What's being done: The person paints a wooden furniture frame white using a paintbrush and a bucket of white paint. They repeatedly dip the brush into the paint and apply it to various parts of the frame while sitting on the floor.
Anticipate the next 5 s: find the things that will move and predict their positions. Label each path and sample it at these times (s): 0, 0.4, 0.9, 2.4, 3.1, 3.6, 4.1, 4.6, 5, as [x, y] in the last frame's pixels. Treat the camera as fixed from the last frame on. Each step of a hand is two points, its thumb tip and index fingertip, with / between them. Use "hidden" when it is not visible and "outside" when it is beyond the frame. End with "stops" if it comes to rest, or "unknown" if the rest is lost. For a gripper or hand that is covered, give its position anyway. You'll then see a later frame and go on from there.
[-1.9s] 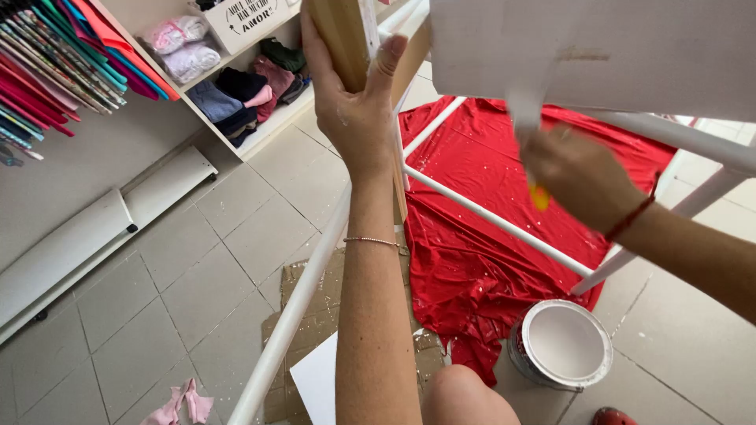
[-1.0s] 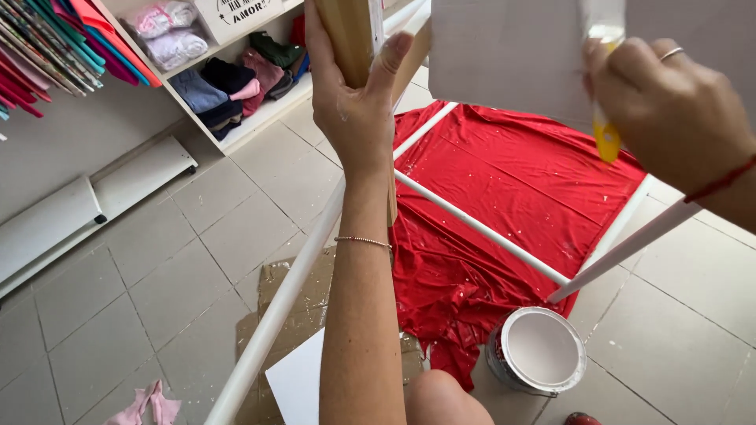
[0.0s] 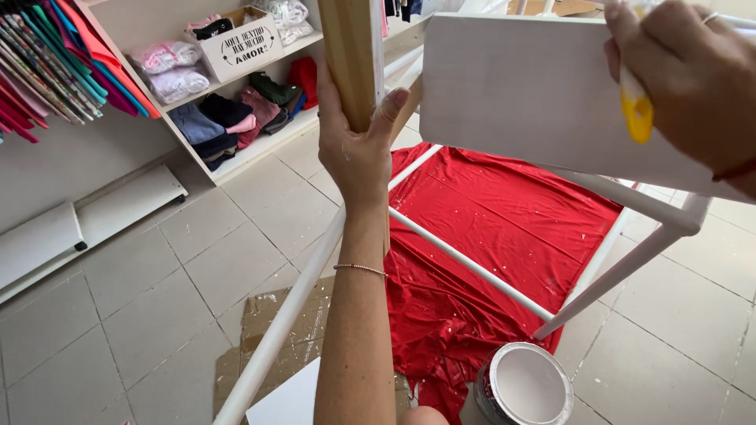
yellow-handled paintbrush: [630, 65] [516, 138] [460, 95] [643, 177] [624, 119] [579, 111] outside outside [725, 344]
left hand: [399, 91]/[324, 58] [396, 94]/[321, 52] [399, 92]/[322, 53] [402, 88]/[324, 54] [395, 94]/[317, 60] [392, 92]/[315, 57] [393, 91]/[313, 56] [373, 90]/[311, 59] [368, 92]/[333, 93]
right hand: [609, 30]/[610, 0] [534, 125]/[499, 109] [475, 98]/[445, 85] [674, 173]/[656, 173] [616, 142]/[603, 121] [592, 122]/[560, 108] [754, 152]/outside outside [720, 350]/[716, 323]

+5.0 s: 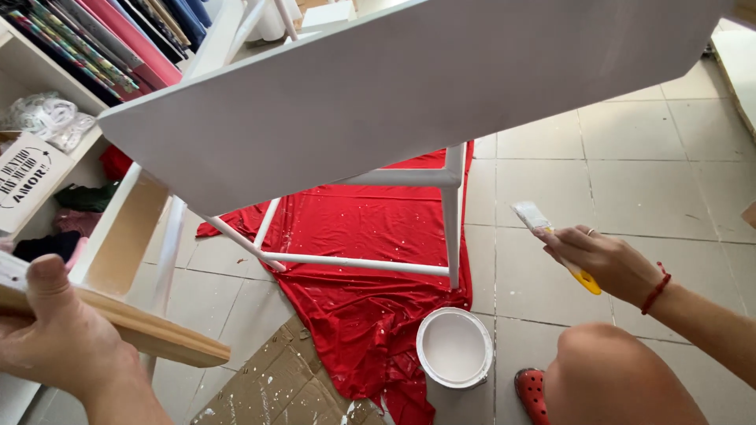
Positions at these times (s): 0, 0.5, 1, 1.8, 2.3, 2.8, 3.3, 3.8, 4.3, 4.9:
yellow-handled paintbrush: [553, 243] [526, 260] [509, 271] [459, 336] [497, 307] [505, 306] [513, 303] [529, 281] [389, 218] [230, 182]
left hand: [45, 247]/[18, 259] [64, 231]/outside [124, 365]/[27, 389] [432, 380]/[423, 362] [430, 378]/[423, 362] [438, 373]/[431, 357] [439, 375]/[432, 359] [442, 358]/[436, 344] [341, 410]/[333, 394] [223, 316]/[132, 342]

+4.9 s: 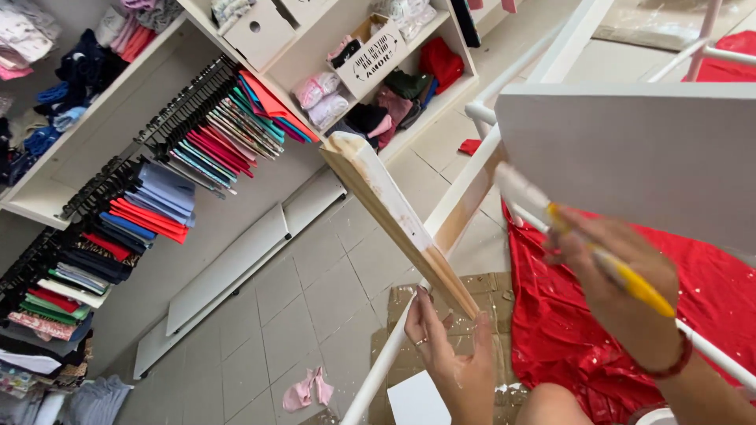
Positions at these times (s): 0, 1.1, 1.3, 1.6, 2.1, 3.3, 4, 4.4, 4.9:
yellow-handled paintbrush: [569, 230] [566, 232] [562, 200] [574, 198] [549, 242] [528, 236] [557, 220] [544, 266] [539, 256]
left hand: [484, 315]/[420, 291] [482, 320]/[437, 285] [481, 322]/[438, 286] [480, 321]/[437, 286] [479, 326]/[447, 292] [482, 263]/[409, 242] [466, 268]/[421, 248] [466, 272]/[410, 243] [462, 275]/[417, 245]
right hand: [558, 240]/[556, 214] [561, 231]/[550, 211] [549, 211]/[546, 192] [565, 205]/[561, 187] [548, 243]/[531, 225] [530, 236]/[516, 222] [548, 215]/[539, 205] [537, 270]/[525, 245] [530, 261]/[522, 236]

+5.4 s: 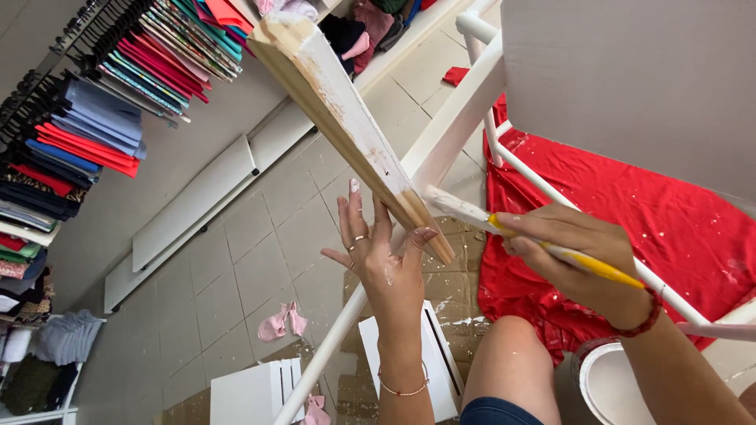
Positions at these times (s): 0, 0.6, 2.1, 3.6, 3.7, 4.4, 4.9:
yellow-handled paintbrush: [526, 237] [521, 212] [508, 283] [491, 264] [505, 257] [508, 294] [509, 288]
left hand: [432, 227]/[385, 192] [434, 229]/[391, 193] [422, 245]/[382, 198] [406, 218]/[403, 207] [407, 220]/[404, 211] stops
right hand: [516, 240]/[505, 217] [519, 218]/[511, 189] [496, 288]/[484, 268] [485, 267]/[478, 245] [500, 268]/[494, 244] [503, 305]/[500, 287] [508, 299]/[501, 277]

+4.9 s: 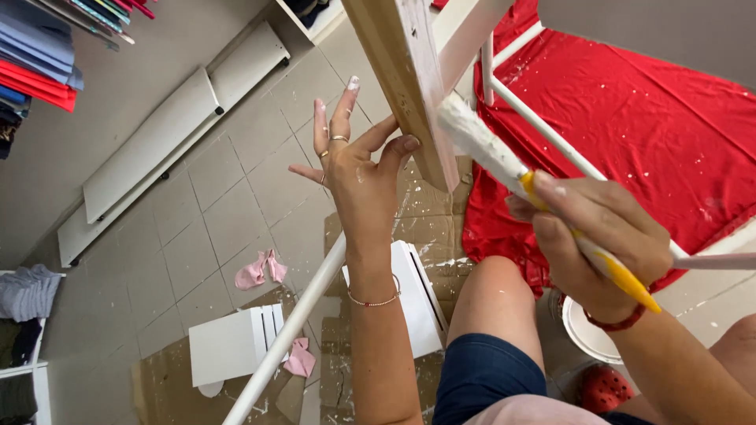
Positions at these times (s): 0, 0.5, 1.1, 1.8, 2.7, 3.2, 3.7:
yellow-handled paintbrush: [543, 198] [589, 173] outside hidden hidden hidden hidden
left hand: [414, 135]/[413, 123] [415, 129]/[413, 115] [417, 132]/[411, 113] [419, 137]/[416, 122] [418, 138]/[417, 125] [410, 138]/[411, 125] [417, 134]/[397, 107]
right hand: [540, 211]/[534, 185] [566, 175]/[572, 141] outside unknown

